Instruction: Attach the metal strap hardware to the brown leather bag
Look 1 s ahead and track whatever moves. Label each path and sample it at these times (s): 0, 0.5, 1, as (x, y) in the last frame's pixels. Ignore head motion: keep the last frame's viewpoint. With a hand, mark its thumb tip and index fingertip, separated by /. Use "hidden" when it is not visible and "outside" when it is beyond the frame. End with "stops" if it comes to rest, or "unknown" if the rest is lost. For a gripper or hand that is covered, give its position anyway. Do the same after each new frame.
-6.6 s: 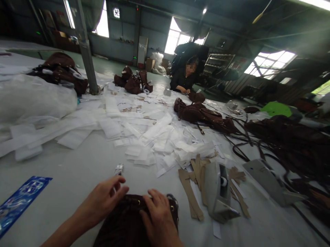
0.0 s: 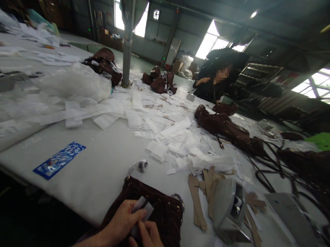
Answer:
left hand: (147, 209)/(142, 218) (143, 207)/(143, 211) (139, 214)/(145, 200)

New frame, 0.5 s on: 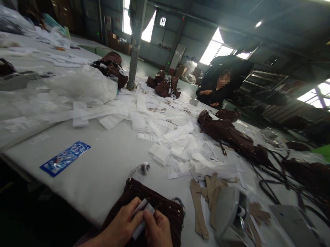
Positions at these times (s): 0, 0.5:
left hand: (146, 210)/(145, 214) (140, 217)/(146, 204)

